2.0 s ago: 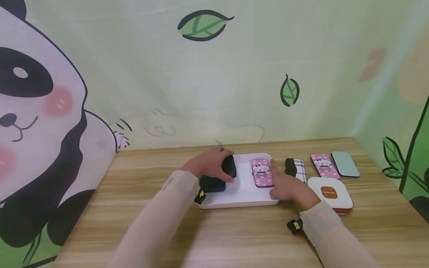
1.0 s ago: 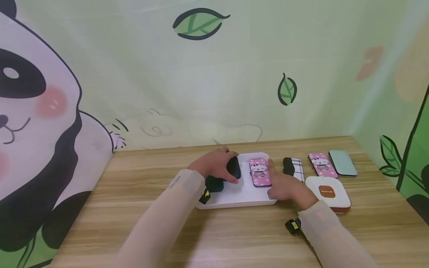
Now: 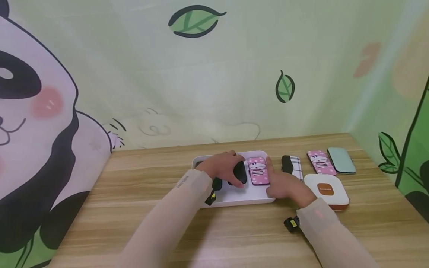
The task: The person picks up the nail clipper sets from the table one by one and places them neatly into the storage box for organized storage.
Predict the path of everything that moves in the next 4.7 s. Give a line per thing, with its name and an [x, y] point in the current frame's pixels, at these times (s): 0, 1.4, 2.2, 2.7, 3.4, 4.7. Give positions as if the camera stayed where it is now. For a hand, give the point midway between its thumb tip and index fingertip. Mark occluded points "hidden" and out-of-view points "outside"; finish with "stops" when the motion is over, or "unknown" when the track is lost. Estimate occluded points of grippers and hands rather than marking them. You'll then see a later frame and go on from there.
left hand: [240, 170] [242, 173] [238, 173] [239, 172] [239, 172] [218, 164]

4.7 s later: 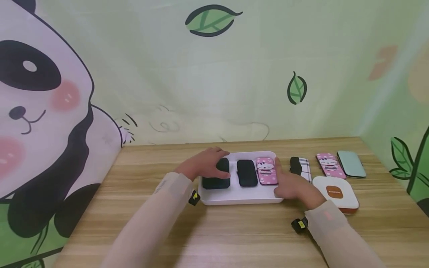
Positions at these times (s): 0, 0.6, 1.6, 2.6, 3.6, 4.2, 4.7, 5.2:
left hand: [226, 162] [217, 156] [217, 151] [215, 156] [211, 158] [212, 162] [213, 169] [213, 170]

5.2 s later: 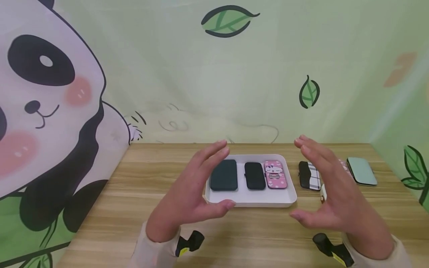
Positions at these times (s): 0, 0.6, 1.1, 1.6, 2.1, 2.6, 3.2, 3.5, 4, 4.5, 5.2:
white and orange square case: [324, 194] [324, 194] [324, 194] [324, 194] [324, 194] [324, 194] [324, 194] [324, 194] [324, 194] [324, 194] [340, 201]
left hand: [228, 172] [226, 160] [214, 152] [209, 160] [212, 168] [212, 174] stops
right hand: [286, 177] [287, 176] [285, 175] [281, 175] [284, 172] [283, 171] [280, 171] [276, 173] [282, 173] [299, 188] [322, 197]

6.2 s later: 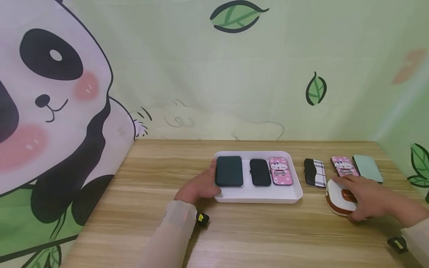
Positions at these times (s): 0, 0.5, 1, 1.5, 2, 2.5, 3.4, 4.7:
white and orange square case: [347, 197] [344, 189] [320, 176] [299, 170] [276, 166] [256, 163] [234, 168] [229, 163]
right hand: [327, 193] [324, 186] [303, 174] [284, 169] [264, 164] [245, 162] [224, 166] [220, 164]

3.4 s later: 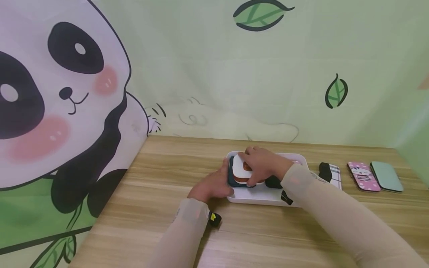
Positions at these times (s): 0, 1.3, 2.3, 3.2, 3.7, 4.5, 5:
right hand: [237, 166] [233, 164] [235, 162] [291, 151] [315, 156] [339, 171] [343, 173]

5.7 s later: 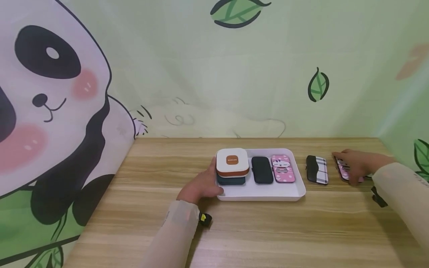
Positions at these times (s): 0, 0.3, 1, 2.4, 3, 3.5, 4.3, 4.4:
pink cartoon nail clipper case: [348, 168] [344, 165] [329, 156] [281, 167] stops
right hand: [330, 165] [326, 162] [313, 154] [269, 164] [270, 165] [270, 165] [299, 164] [300, 165]

